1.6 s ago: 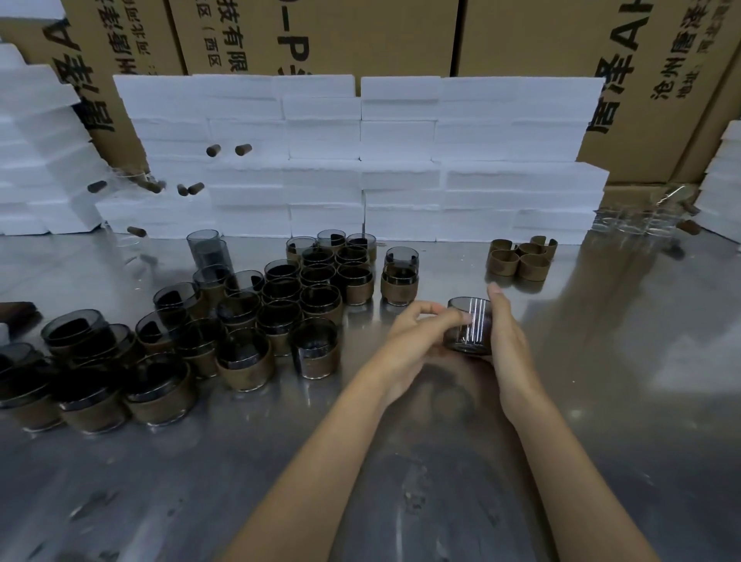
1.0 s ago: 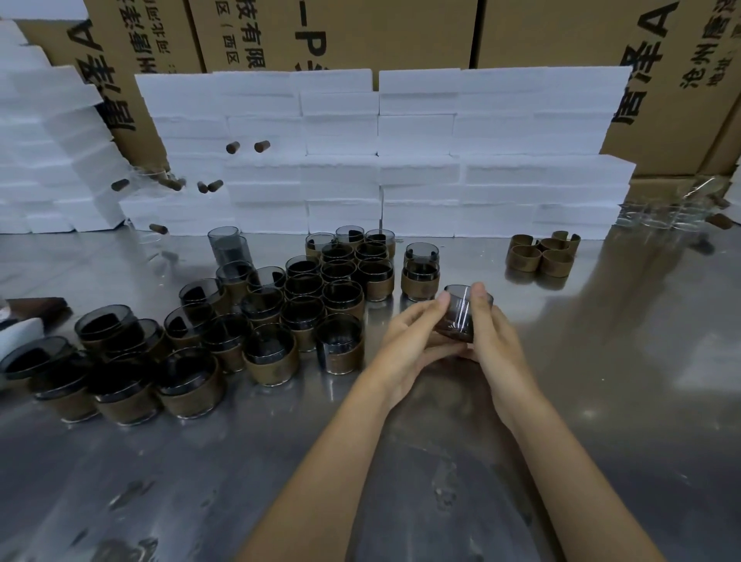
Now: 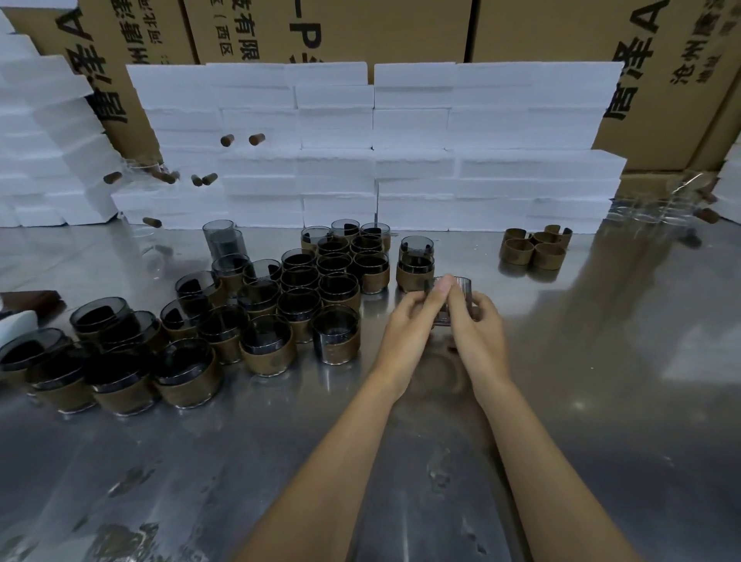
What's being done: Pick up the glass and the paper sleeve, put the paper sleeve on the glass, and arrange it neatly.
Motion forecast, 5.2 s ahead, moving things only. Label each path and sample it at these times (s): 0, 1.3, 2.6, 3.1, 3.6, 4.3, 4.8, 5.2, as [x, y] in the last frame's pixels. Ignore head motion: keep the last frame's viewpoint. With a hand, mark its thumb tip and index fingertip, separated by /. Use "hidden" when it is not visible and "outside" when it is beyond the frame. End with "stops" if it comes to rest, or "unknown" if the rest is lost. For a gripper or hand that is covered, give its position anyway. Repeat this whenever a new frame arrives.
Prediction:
smoky gray glass: [448, 301] [446, 313] [427, 305] [442, 302] [446, 308] [448, 281] [443, 285] [442, 299]
brown paper sleeve: [548, 257] [548, 257] [548, 257] [548, 257] [548, 257] [546, 255] [495, 265] [463, 290]
left hand: [455, 279]/[453, 297] [439, 285]/[452, 301] [407, 282]/[419, 289] [431, 287]/[441, 289] [448, 289]/[453, 292] [450, 269]/[453, 262] [450, 268]/[444, 271] [464, 287]/[445, 274]
right hand: [449, 281]/[444, 297] [471, 282]/[438, 298] [445, 295]/[429, 291] [452, 285]/[465, 282] [460, 287]/[463, 310] [543, 255]/[545, 260] [510, 263]/[501, 277] [461, 288]/[460, 299]

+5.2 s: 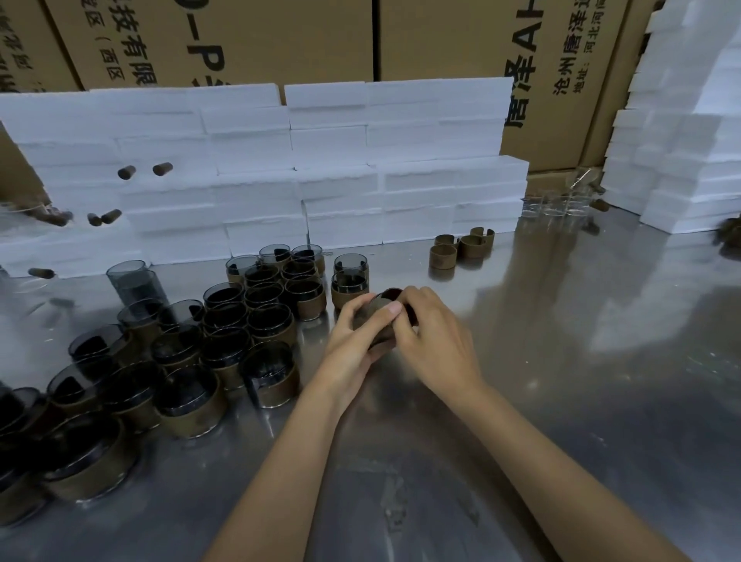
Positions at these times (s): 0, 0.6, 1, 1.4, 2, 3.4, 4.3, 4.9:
smoky gray glass: [380, 317] [382, 319] [392, 318] [382, 325] [392, 350] [400, 301] [374, 321] [343, 321]
brown paper sleeve: [396, 307] [387, 312] [395, 320] [382, 326] [392, 350] [401, 297] [374, 328] [343, 329]
left hand: [397, 304]/[380, 291] [391, 310]/[383, 297] [395, 316]/[391, 298] [345, 300]/[374, 310] [380, 294]/[381, 319] [388, 298]/[402, 297] [397, 318]/[372, 293] [326, 321]/[328, 283]
right hand: [396, 304]/[397, 315] [387, 273]/[368, 300] [411, 276]/[391, 303] [396, 285]/[387, 306] [384, 311]/[382, 322] [430, 282]/[407, 279] [371, 349]/[388, 311] [368, 342]/[383, 326]

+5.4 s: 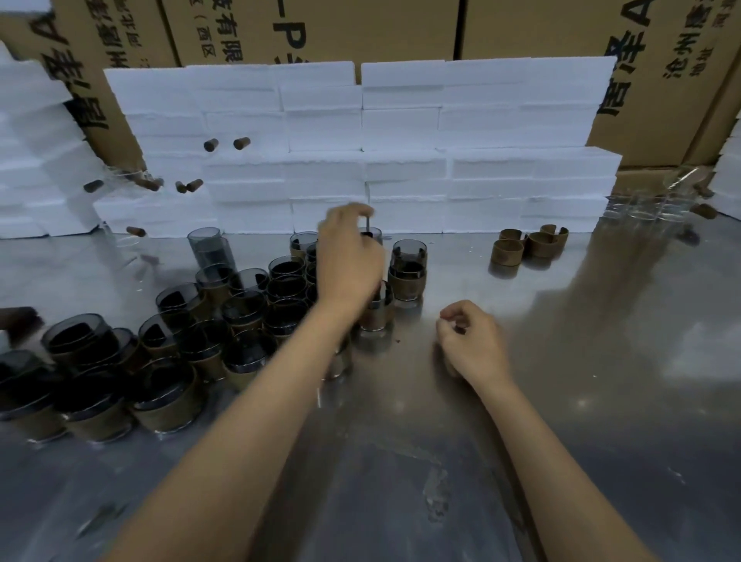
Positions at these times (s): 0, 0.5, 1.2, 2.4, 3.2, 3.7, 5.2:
smoky gray glass: [206, 242] [210, 240] [352, 197] [461, 293] [466, 294] [474, 299] [479, 296]
left hand: [355, 247]/[368, 214] [222, 261]/[215, 262] [362, 187]/[321, 181] [440, 268]/[456, 283] [440, 265]/[445, 280] [456, 265]/[462, 284] [444, 290]/[455, 281]
right hand: [443, 322]/[440, 319] [450, 316]/[441, 319] [451, 299]/[448, 310] [466, 274]/[466, 282] [480, 275]/[460, 290] [492, 271]/[449, 300] [483, 275]/[460, 289]

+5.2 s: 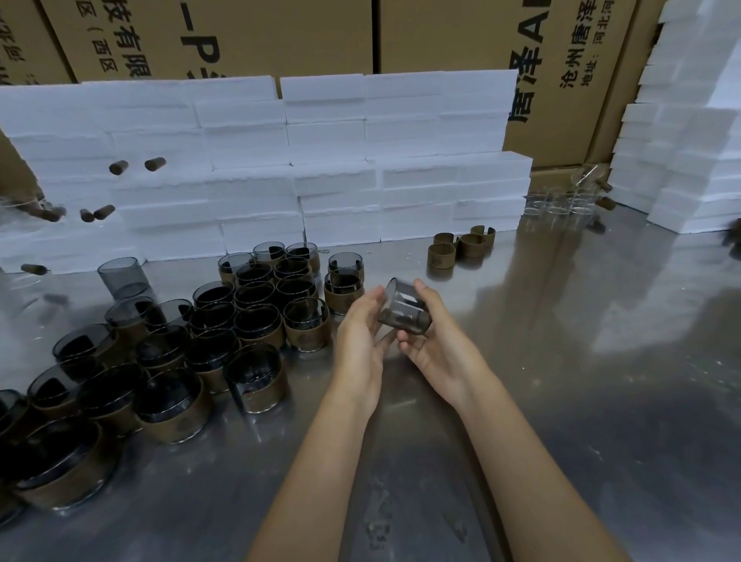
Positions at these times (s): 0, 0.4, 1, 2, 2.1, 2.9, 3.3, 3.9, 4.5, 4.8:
smoky gray glass: [405, 306] [404, 308] [385, 309] [385, 311] [386, 314] [405, 326] [408, 322] [392, 334] [408, 371] [409, 373]
brown paper sleeve: [441, 256] [441, 256] [438, 257] [424, 294] [397, 304] [411, 319] [415, 320] [392, 335] [408, 364] [410, 365]
left hand: [376, 301]/[387, 290] [379, 297]/[387, 286] [377, 292]/[381, 291] [380, 289]/[384, 290] [373, 287]/[386, 293] [410, 311]/[404, 304] [412, 315]/[406, 301] [364, 302]/[384, 312] [396, 308]/[383, 339] [396, 306]/[386, 341]
right hand: [411, 283]/[393, 298] [398, 288]/[412, 299] [437, 274]/[443, 252] [405, 301]/[436, 279] [380, 321]/[405, 288] [418, 284]/[396, 308] [436, 282]/[399, 305] [407, 299]/[403, 314] [393, 307]/[411, 339] [405, 301]/[422, 339]

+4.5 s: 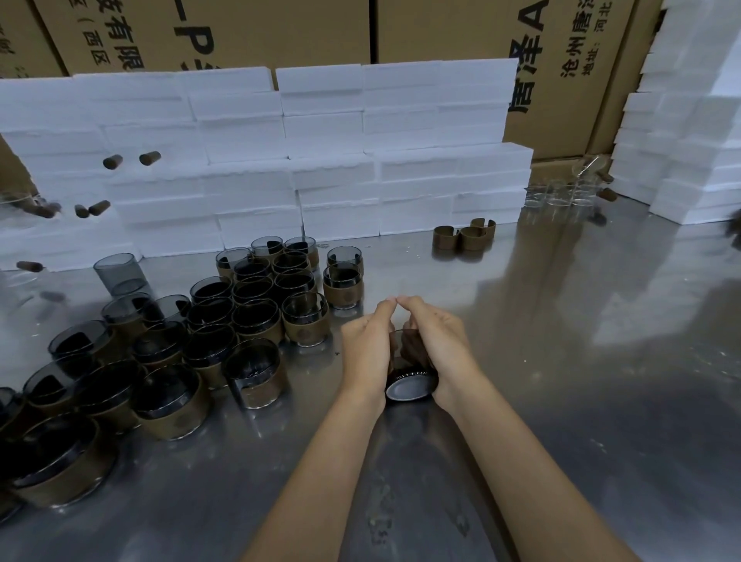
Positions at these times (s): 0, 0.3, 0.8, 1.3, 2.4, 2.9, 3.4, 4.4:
smoky gray glass: [409, 365] [410, 366] [436, 343] [392, 286] [384, 316] [368, 317] [347, 307] [347, 307]
brown paper sleeve: [409, 358] [410, 358] [437, 347] [392, 283] [388, 326] [369, 325] [344, 316] [344, 316]
smoky gray glass: [120, 273] [120, 273] [120, 273] [120, 273] [120, 273] [120, 273] [120, 273] [153, 272]
left hand: [395, 302]/[383, 333] [396, 299]/[386, 335] [465, 329]/[426, 309] [373, 282]/[398, 284] [392, 300]/[372, 287] [372, 311]/[376, 296] [296, 248]/[294, 225] [162, 271]/[146, 271]
right hand: [393, 300]/[411, 332] [405, 294]/[422, 332] [475, 275]/[458, 317] [395, 295]/[395, 283] [377, 336]/[396, 296] [387, 331]/[396, 296] [411, 326]/[406, 310] [417, 308]/[409, 312]

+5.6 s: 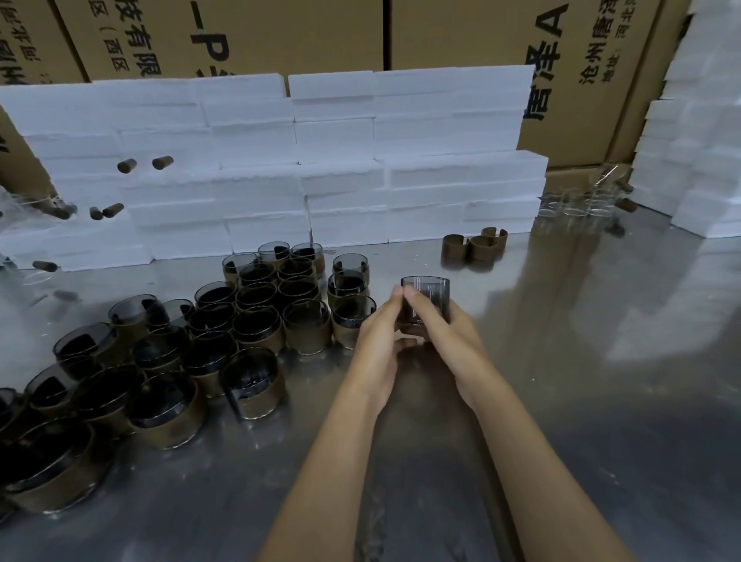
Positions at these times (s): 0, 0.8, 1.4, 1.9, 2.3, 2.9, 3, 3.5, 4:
smoky gray glass: [425, 302] [400, 318] [402, 314] [404, 316] [402, 312] [395, 315] [399, 318] [413, 319] [411, 316]
left hand: [399, 289]/[425, 296] [387, 311]/[394, 308] [386, 285]/[422, 300] [380, 301]/[399, 305] [396, 307]/[404, 288] [382, 291]/[390, 292] [381, 300]/[396, 295] [400, 300]/[404, 294] [410, 294]/[407, 299]
right hand: [407, 289]/[403, 298] [424, 297]/[404, 309] [414, 283]/[390, 304] [435, 298]/[414, 307] [429, 295]/[402, 312] [409, 293]/[388, 298] [408, 288]/[382, 298] [420, 284]/[415, 297] [438, 303]/[420, 311]

